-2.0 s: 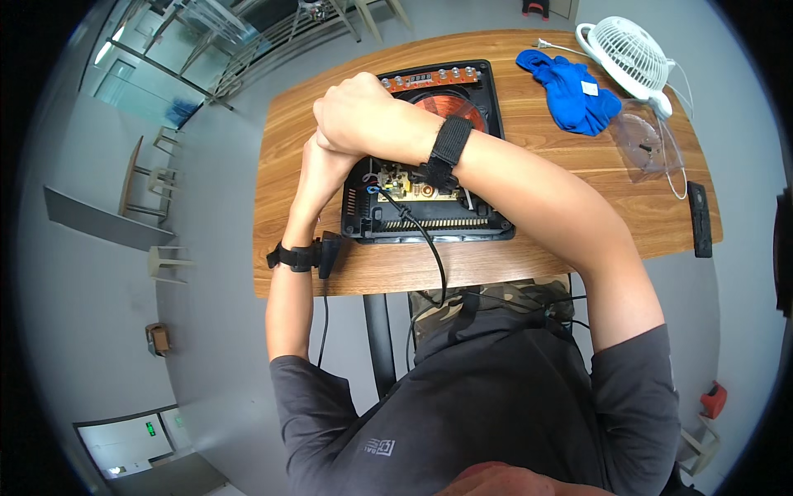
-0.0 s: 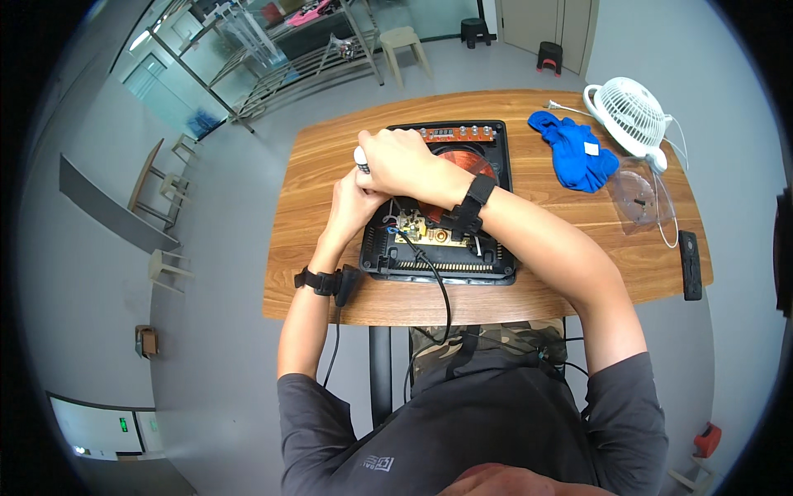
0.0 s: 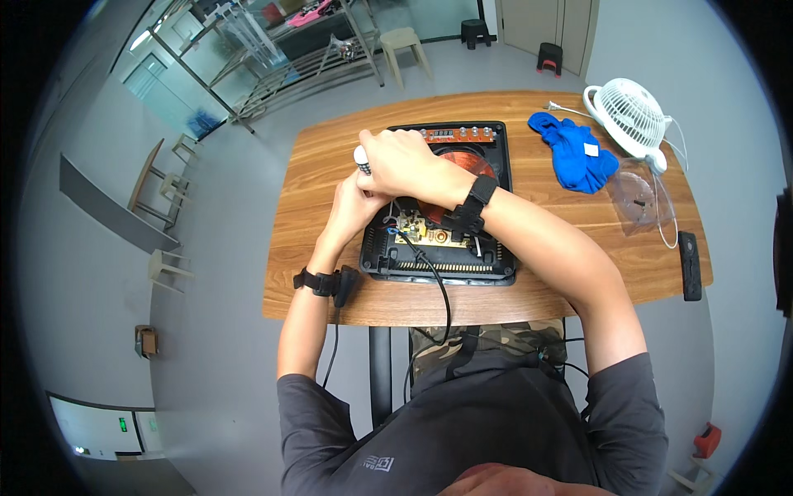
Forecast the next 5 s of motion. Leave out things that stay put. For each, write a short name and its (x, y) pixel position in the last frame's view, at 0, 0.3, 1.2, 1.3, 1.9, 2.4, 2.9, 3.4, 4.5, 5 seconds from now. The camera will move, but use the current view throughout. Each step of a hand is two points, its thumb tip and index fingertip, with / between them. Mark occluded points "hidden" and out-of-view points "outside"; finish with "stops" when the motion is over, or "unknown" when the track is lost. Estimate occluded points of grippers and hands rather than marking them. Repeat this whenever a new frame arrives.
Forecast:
red and white screwdriver: (364, 166) (366, 169) (373, 165) (368, 164) (368, 186) (373, 192) (376, 194) (382, 200) (378, 204) (364, 199)
small metal screw: hidden hidden (393, 208) (379, 205) (330, 234) (338, 249) hidden hidden hidden hidden
left hand: (393, 193)/(382, 184) (393, 192)/(378, 191) (390, 208)/(383, 203) (375, 206)/(370, 201) (329, 232)/(326, 229) (363, 207)/(357, 202) (393, 212)/(381, 203) (401, 214)/(391, 206) (398, 221)/(389, 210) (384, 219)/(380, 208)
right hand: (364, 175)/(375, 148) (361, 175)/(373, 148) (351, 155)/(375, 134) (349, 153)/(374, 134) (346, 172)/(367, 152) (353, 190)/(370, 164) (358, 184)/(377, 164) (365, 192)/(382, 170) (358, 203)/(379, 179) (353, 204)/(371, 189)

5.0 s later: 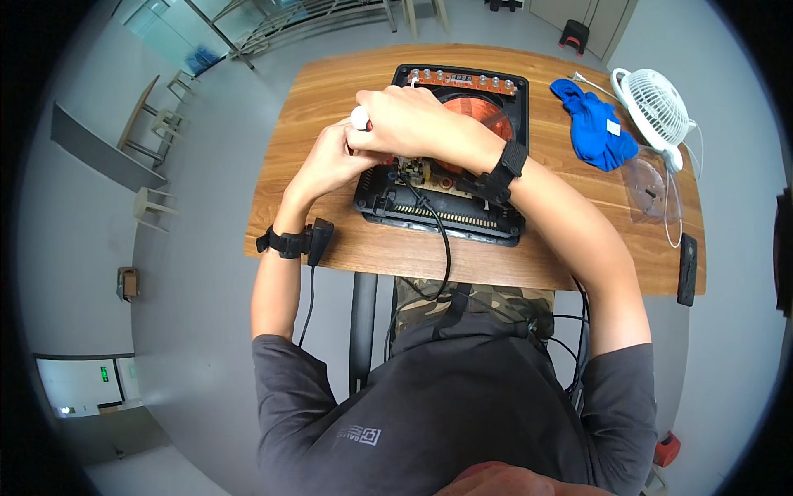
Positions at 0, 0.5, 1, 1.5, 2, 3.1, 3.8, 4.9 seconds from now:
red and white screwdriver: (367, 131) (373, 124) (390, 136) hidden hidden (391, 138) (391, 141) (398, 127)
right hand: (354, 136)/(376, 122) (353, 125)/(380, 119) (362, 130)/(374, 117) (367, 140)/(376, 131) (365, 134)/(378, 128) (367, 128)/(377, 115) (358, 125)/(384, 117) (358, 110)/(378, 90)

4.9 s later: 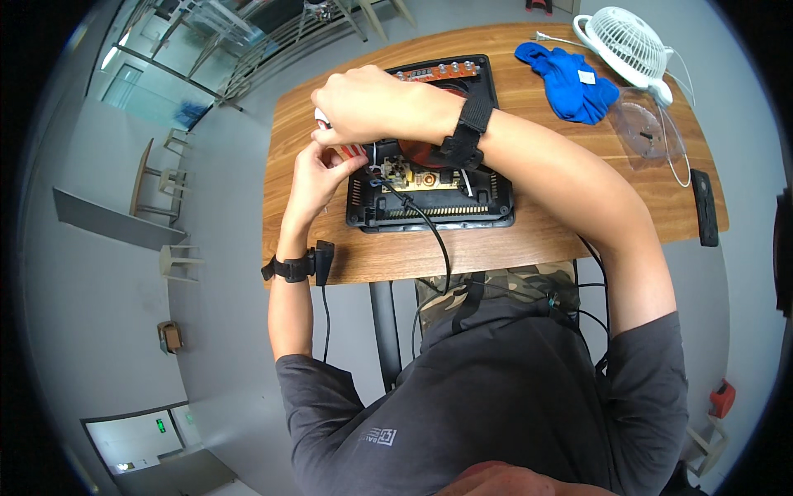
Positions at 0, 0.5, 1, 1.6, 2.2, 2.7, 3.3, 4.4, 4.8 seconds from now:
red and white screwdriver: (347, 146) (342, 133) (357, 81) (488, 125) (491, 137) (496, 112) stops
round copper induction coil: (439, 136) (439, 136) (439, 136) (439, 136) (439, 136) (439, 136) (407, 135) (416, 134) (414, 137)
small metal screw: hidden (363, 167) (320, 177) (322, 191) (315, 193) hidden hidden hidden hidden
left hand: (362, 162)/(351, 153) (364, 172)/(356, 168) (318, 187)/(316, 185) (319, 197)/(317, 197) (311, 191)/(307, 193) (367, 191)/(366, 180) (388, 185)/(387, 163) (393, 189)/(387, 164) (409, 184)/(386, 162)
right hand: (321, 137)/(336, 112) (312, 114)/(335, 92) (355, 59)/(376, 46) (513, 81)/(532, 77) (510, 96)/(537, 94) (501, 92)/(528, 84) (427, 153)/(417, 98) (429, 135)/(423, 89) (429, 136)/(422, 89)

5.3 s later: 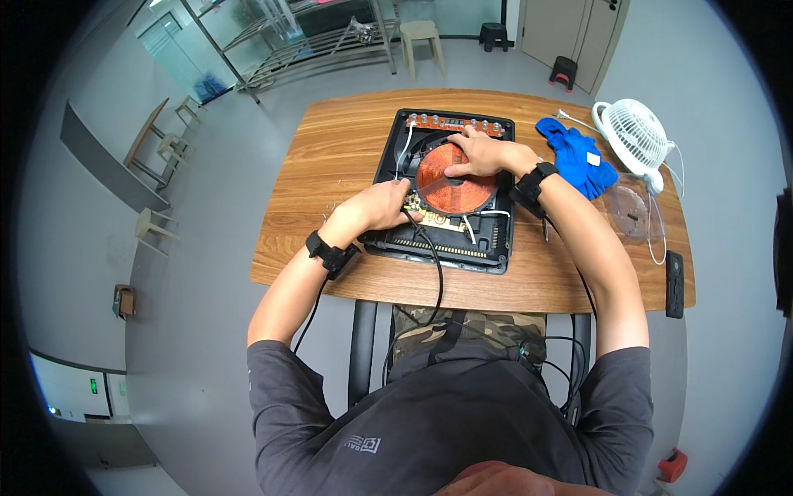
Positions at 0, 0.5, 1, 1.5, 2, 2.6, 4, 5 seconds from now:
round copper induction coil: (455, 176) (450, 177) (451, 176) (448, 176) (434, 169) (393, 161) (449, 187) (447, 189)
yellow circuit board with black power cord: (432, 216) (430, 217) (431, 216) (429, 216) (411, 211) (370, 203) (430, 229) (426, 230)
left hand: (421, 216)/(402, 194) (420, 217)/(402, 193) (422, 219)/(401, 190) (417, 215)/(397, 193) (394, 204)/(379, 182) (352, 200)/(337, 180) (415, 226)/(397, 201) (395, 229)/(396, 200)
right hand: (447, 175)/(451, 138) (455, 180)/(460, 162) (451, 180)/(458, 167) (448, 178)/(454, 170) (434, 168)/(446, 159) (390, 160)/(399, 150) (446, 184)/(458, 176) (449, 187)/(457, 175)

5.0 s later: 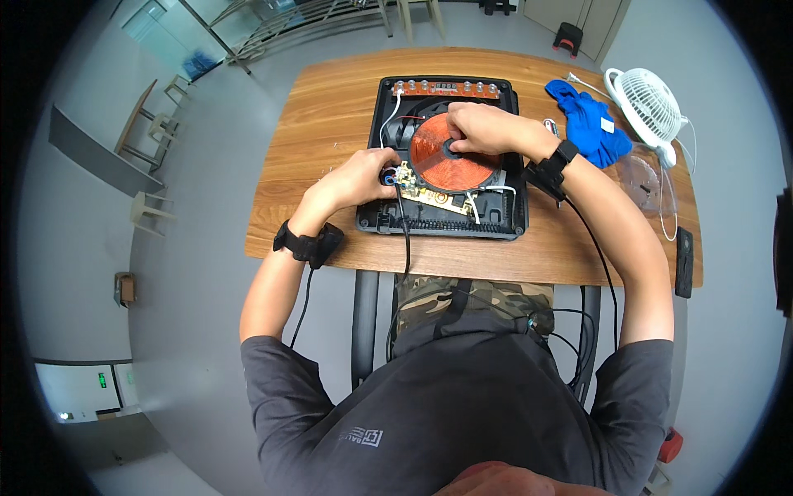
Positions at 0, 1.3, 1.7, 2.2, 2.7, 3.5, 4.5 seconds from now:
left hand: (396, 193)/(397, 162) (382, 182)/(391, 162) (382, 182)/(390, 163) (384, 181)/(389, 164) (386, 182)/(390, 167) (379, 187)/(429, 169) (368, 167)/(389, 153)
right hand: (455, 148)/(464, 135) (461, 153)/(455, 144) (460, 154)/(451, 148) (460, 143)/(451, 140) (457, 146)/(450, 141) (459, 152)/(443, 149) (445, 149)/(437, 137)

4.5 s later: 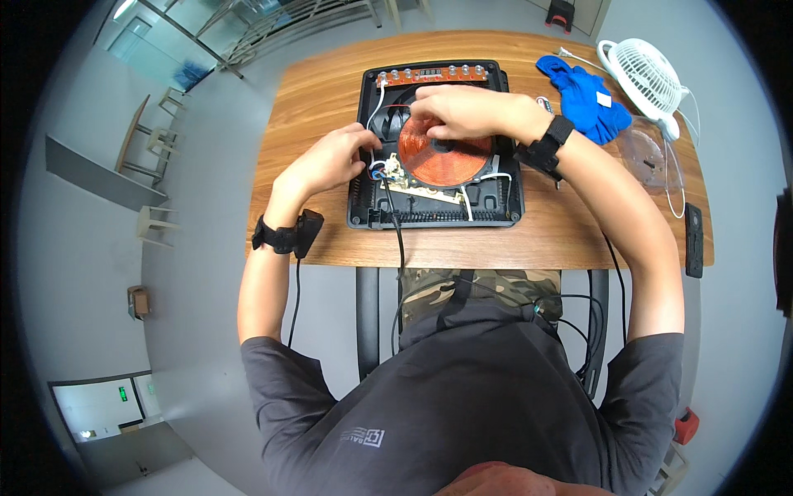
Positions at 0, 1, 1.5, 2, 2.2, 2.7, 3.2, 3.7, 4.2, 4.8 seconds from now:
left hand: (357, 162)/(377, 147) (386, 164)/(375, 163) (386, 166)/(373, 165) (384, 163)/(374, 162) (376, 149)/(366, 153) (378, 167)/(372, 165) (391, 170)/(384, 167) (391, 171)/(383, 167) (381, 156)/(374, 159) (379, 191)/(363, 182)
right hand: (433, 137)/(424, 126) (419, 178)/(402, 175) (418, 177)/(400, 176) (419, 181)/(400, 179) (420, 180)/(402, 177) (421, 184)/(403, 179) (426, 182)/(407, 175) (425, 181)/(406, 176) (425, 181)/(404, 176) (461, 196)/(410, 130)

